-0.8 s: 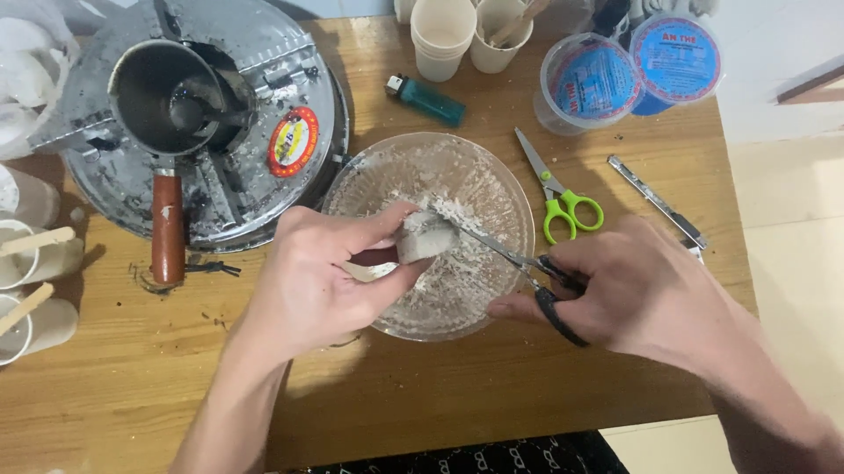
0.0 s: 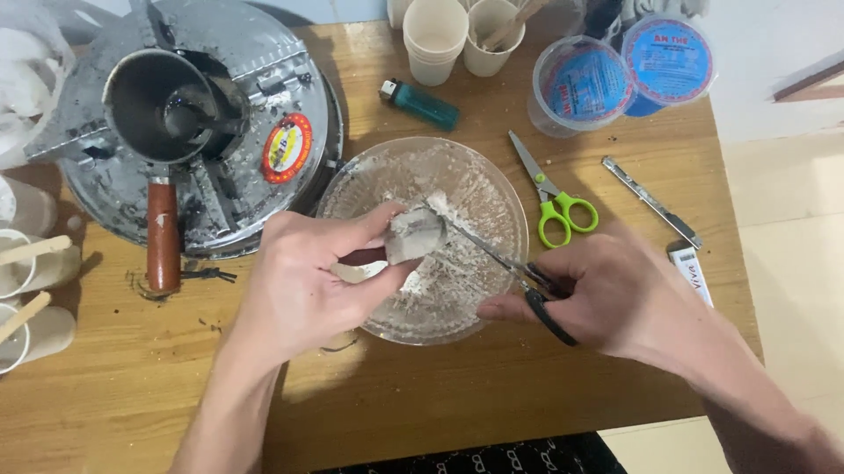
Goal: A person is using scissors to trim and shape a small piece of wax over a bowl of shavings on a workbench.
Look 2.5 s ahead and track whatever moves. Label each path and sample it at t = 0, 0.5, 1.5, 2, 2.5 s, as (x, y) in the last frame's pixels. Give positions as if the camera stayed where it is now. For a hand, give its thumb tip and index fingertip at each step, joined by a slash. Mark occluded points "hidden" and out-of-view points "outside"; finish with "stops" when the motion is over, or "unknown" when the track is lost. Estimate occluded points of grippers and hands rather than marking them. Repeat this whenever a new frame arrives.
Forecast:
left hand: (400, 262)/(404, 214) (397, 260)/(404, 212) (401, 258)/(406, 206) (401, 242)/(406, 201) (416, 263)/(419, 216)
right hand: (486, 314)/(592, 306) (487, 315)/(590, 295) (486, 313)/(588, 301) (471, 300)/(574, 299) (471, 305)/(578, 292)

